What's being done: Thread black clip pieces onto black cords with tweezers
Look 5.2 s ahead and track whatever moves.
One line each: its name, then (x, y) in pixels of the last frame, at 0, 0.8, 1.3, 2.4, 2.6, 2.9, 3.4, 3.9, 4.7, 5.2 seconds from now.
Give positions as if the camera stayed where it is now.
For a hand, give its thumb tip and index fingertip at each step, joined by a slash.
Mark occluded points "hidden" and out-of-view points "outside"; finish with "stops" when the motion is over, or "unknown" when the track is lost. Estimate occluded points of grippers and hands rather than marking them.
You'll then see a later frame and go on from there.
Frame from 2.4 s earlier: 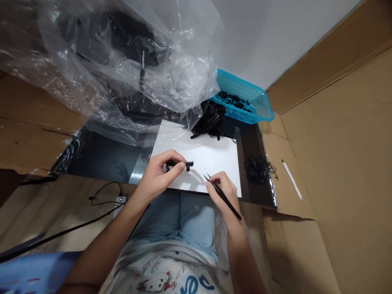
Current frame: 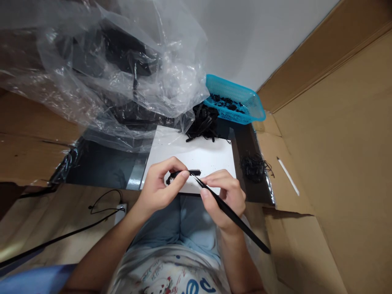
black tweezers: (229, 212) (232, 200) (238, 196) (224, 212) (224, 214) (231, 205) (221, 185) (226, 203) (218, 170) (217, 176)
black cord with clip pieces: (181, 173) (182, 176) (177, 170) (178, 175) (178, 176) (178, 177) (179, 177) (172, 168) (178, 161) (182, 161)
left hand: (189, 172)/(186, 180) (190, 175)/(186, 183) (182, 169)/(180, 177) (184, 174)/(183, 180) (185, 174)/(183, 181) (186, 176)/(183, 184) (186, 174)/(183, 182) (177, 165)/(176, 173) (178, 157)/(179, 165) (193, 167)/(193, 169)
right hand: (203, 188)/(206, 186) (208, 185)/(214, 185) (217, 181)/(222, 183) (202, 191)/(206, 187) (202, 191)/(205, 187) (205, 188)/(209, 185) (218, 183)/(221, 183) (208, 188)/(208, 188) (198, 160)/(203, 155) (201, 160)/(204, 157)

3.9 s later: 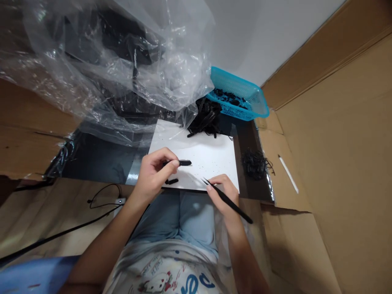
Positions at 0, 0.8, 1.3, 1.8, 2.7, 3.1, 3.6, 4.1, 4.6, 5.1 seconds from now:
black tweezers: (227, 200) (221, 167) (219, 173) (240, 184) (227, 178) (236, 189) (233, 192) (225, 199) (228, 197) (230, 195)
black cord with clip pieces: (173, 163) (179, 157) (183, 157) (185, 161) (182, 165) (176, 160) (178, 160) (184, 166) (183, 167) (182, 168)
left hand: (178, 161)/(177, 169) (179, 153)/(179, 161) (195, 163)/(194, 166) (192, 161)/(191, 166) (191, 166)/(189, 172) (182, 160)/(181, 165) (184, 158)/(188, 159) (197, 167)/(192, 172) (195, 168)/(186, 175) (194, 169)/(185, 176)
right hand: (209, 185)/(209, 184) (200, 155)/(205, 151) (203, 156)/(206, 153) (215, 167)/(221, 164) (210, 173)/(214, 171) (214, 175)/(218, 176) (215, 178)/(216, 178) (207, 180)/(207, 182) (209, 179)/(209, 180) (207, 178)/(207, 178)

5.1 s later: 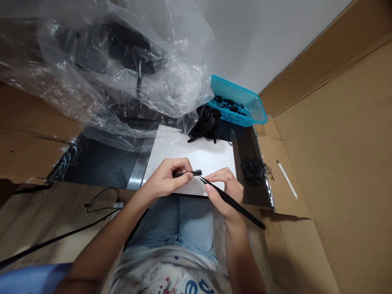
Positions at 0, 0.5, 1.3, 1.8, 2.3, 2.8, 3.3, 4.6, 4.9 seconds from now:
black tweezers: (230, 201) (231, 200) (223, 180) (218, 198) (226, 182) (219, 176) (235, 182) (231, 214) (236, 209)
black cord with clip pieces: (183, 173) (183, 174) (185, 175) (184, 174) (183, 170) (183, 166) (183, 164) (183, 173) (182, 175)
left hand: (196, 174)/(187, 181) (196, 175)/(186, 181) (194, 176)/(186, 181) (195, 175)/(189, 181) (193, 171)/(187, 177) (187, 168)/(182, 174) (193, 165)/(188, 171) (188, 174)/(189, 178) (189, 176)/(189, 180)
right hand: (208, 183)/(208, 183) (208, 183)/(209, 183) (213, 178)/(215, 178) (203, 184)/(203, 185) (213, 173)/(215, 170) (201, 166)/(204, 162) (224, 165)/(223, 156) (204, 192)/(207, 191) (205, 190)/(208, 190)

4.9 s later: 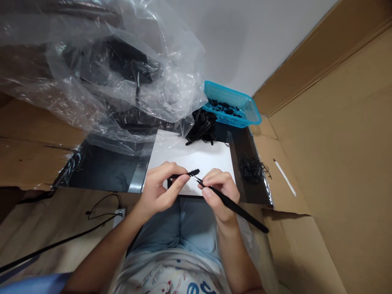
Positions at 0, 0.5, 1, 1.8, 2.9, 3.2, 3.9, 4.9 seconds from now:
black tweezers: (230, 204) (233, 191) (225, 182) (224, 202) (230, 197) (231, 190) (227, 182) (232, 209)
left hand: (187, 176)/(187, 180) (188, 178)/(189, 183) (192, 177)/(189, 185) (188, 168)/(185, 177) (191, 174)/(188, 181) (192, 176)/(188, 185) (194, 174)/(189, 184) (192, 180)/(187, 187)
right hand: (202, 188)/(204, 188) (208, 185)/(211, 183) (214, 182)/(220, 181) (204, 183)/(207, 183) (204, 184)/(208, 183) (211, 184)/(217, 184) (223, 183)/(229, 183) (206, 193)/(212, 192)

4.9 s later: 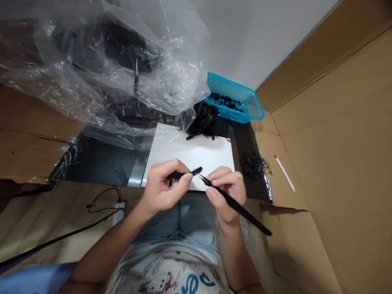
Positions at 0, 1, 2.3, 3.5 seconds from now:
black tweezers: (234, 204) (238, 214) (238, 206) (226, 204)
black cord with clip pieces: (183, 175) (185, 178) (186, 177) (179, 166)
left hand: (193, 175)/(188, 182) (194, 178)/(186, 189) (196, 179)/(189, 188) (188, 164)/(184, 175)
right hand: (207, 188)/(214, 187) (214, 197)/(221, 196) (214, 196)/(221, 198) (204, 184)/(206, 184)

